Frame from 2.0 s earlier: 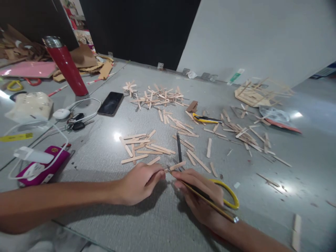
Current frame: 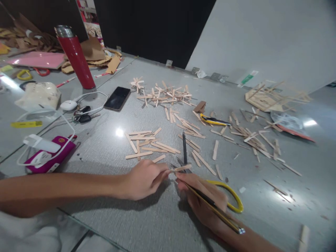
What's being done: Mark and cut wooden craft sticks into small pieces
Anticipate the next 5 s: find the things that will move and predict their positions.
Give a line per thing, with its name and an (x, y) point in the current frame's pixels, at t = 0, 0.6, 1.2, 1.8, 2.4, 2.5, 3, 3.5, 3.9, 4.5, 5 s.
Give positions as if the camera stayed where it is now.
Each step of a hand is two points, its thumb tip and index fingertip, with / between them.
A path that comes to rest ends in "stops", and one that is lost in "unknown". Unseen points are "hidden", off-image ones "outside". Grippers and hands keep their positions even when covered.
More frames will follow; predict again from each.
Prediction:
yellow utility knife with metal end: (213, 206) (213, 213) (209, 204) (216, 198) (217, 198) (214, 203) (208, 205) (210, 203) (214, 208) (217, 198) (214, 196)
marked wooden craft stick: (182, 168) (182, 171) (177, 171) (174, 171) (174, 170) (175, 170) (177, 166) (175, 167) (180, 169) (175, 169) (176, 169)
right hand: (179, 187)/(174, 179) (181, 187)/(174, 179) (180, 180)/(172, 179) (182, 179)/(176, 175) (184, 181)/(176, 176) (183, 184)/(174, 177) (182, 179)/(172, 174) (182, 183)/(171, 175) (182, 182)/(173, 177) (183, 179)/(175, 174) (181, 177)/(173, 175)

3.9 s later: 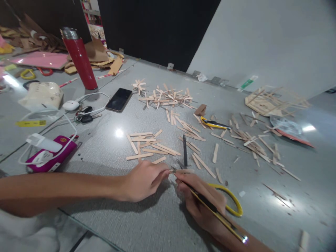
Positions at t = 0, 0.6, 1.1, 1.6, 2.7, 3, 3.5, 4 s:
yellow utility knife with metal end: (214, 211) (217, 201) (214, 199) (211, 201) (219, 207) (194, 185) stops
marked wooden craft stick: (181, 171) (175, 171) (177, 171) (175, 172) (178, 162) (178, 168) stops
left hand: (168, 172)/(163, 183) (168, 172)/(164, 184) (168, 172)/(163, 184) (167, 172)/(162, 184) (166, 164)/(170, 165) (168, 168)/(168, 174) (168, 173)/(167, 175) (166, 171)/(164, 174)
right hand: (182, 184)/(174, 179) (183, 182)/(175, 176) (181, 180)/(174, 177) (181, 178)/(173, 178) (195, 174)/(186, 163) (187, 172)/(182, 163) stops

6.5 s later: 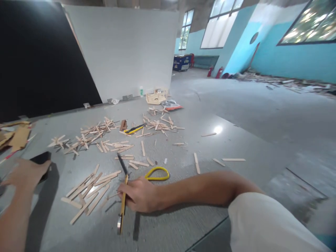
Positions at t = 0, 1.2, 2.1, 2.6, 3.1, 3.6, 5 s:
yellow utility knife with metal end: (123, 203) (126, 205) (131, 174) (154, 138) (146, 141) hidden hidden
black pen: (122, 164) (122, 164) (122, 164) (122, 164) (122, 164) (122, 164) (149, 139)
right hand: (121, 199)/(119, 196) (125, 199)/(122, 200) (131, 168)/(127, 171) (155, 136)/(152, 136) (145, 140)/(142, 139) (147, 143)/(139, 143) (155, 134)/(147, 133)

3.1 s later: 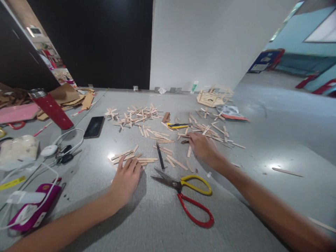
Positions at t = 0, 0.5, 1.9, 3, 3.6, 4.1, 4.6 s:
yellow utility knife with metal end: (187, 141) hidden hidden (194, 140) stops
black pen: (160, 156) (160, 156) (192, 140) (188, 133) stops
marked wooden craft stick: hidden hidden hidden (163, 162) (162, 172) (157, 162) (155, 162)
left hand: (139, 167)/(141, 166) (142, 174)/(150, 167) (142, 170)/(143, 166) (147, 164)/(154, 170) (150, 171)/(151, 175) (145, 161)/(147, 174) (143, 159)/(145, 167)
right hand: (188, 139)/(183, 137) (189, 144)/(179, 140) (202, 137)/(192, 133) (173, 158)/(171, 162) (175, 173)/(166, 170) (178, 170)/(175, 170) unknown

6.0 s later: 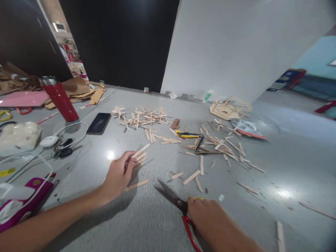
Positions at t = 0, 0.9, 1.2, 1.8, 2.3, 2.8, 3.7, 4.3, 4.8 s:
scissors with red and yellow handles: (184, 206) (184, 208) (191, 190) (192, 189) (193, 179) (212, 162) (206, 161) stops
black pen: (199, 143) (199, 143) (199, 143) (199, 143) (199, 143) (199, 143) (209, 149) (175, 180) (175, 178)
marked wooden craft stick: (137, 185) (137, 185) (137, 185) (137, 185) (137, 185) (137, 185) (152, 185) (148, 183) (147, 183)
plain wooden craft stick: (141, 150) (133, 145) (135, 144) (135, 146) (146, 165) stops
left hand: (134, 158)/(137, 156) (129, 153)/(129, 148) (128, 152)/(127, 145) (125, 148)/(129, 144) (121, 177)/(120, 181) (122, 179)/(121, 183) (142, 177)/(149, 178) (144, 207)/(150, 192) (142, 210)/(148, 196)
right hand: (192, 210)/(187, 217) (199, 213)/(190, 220) (200, 201)/(194, 208) (202, 195)/(200, 208) (206, 187)/(200, 196) (218, 155)/(211, 155) (202, 145)/(201, 147) (146, 181)/(155, 186) (149, 177)/(161, 188)

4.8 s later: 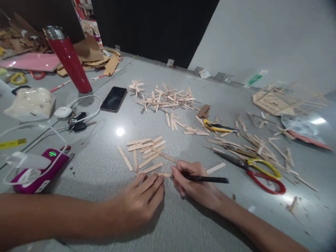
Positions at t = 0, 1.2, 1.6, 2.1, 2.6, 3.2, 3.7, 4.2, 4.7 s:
black pen: (201, 178) (212, 169) (212, 181) (204, 184) (201, 182) stops
left hand: (157, 202)/(164, 188) (154, 202)/(161, 192) (157, 221)/(164, 207) (160, 207)/(166, 188) (160, 204)/(166, 188) (159, 204)/(166, 188) (159, 203)/(166, 187) (155, 201)/(164, 187) (156, 203)/(164, 188)
right hand: (167, 169)/(180, 183) (177, 157)/(186, 178) (173, 166)/(184, 186) (169, 170)/(182, 186) (167, 172)/(182, 187) (167, 170)/(183, 187) (167, 169)/(182, 187) (170, 169)/(184, 186) (172, 169)/(184, 186)

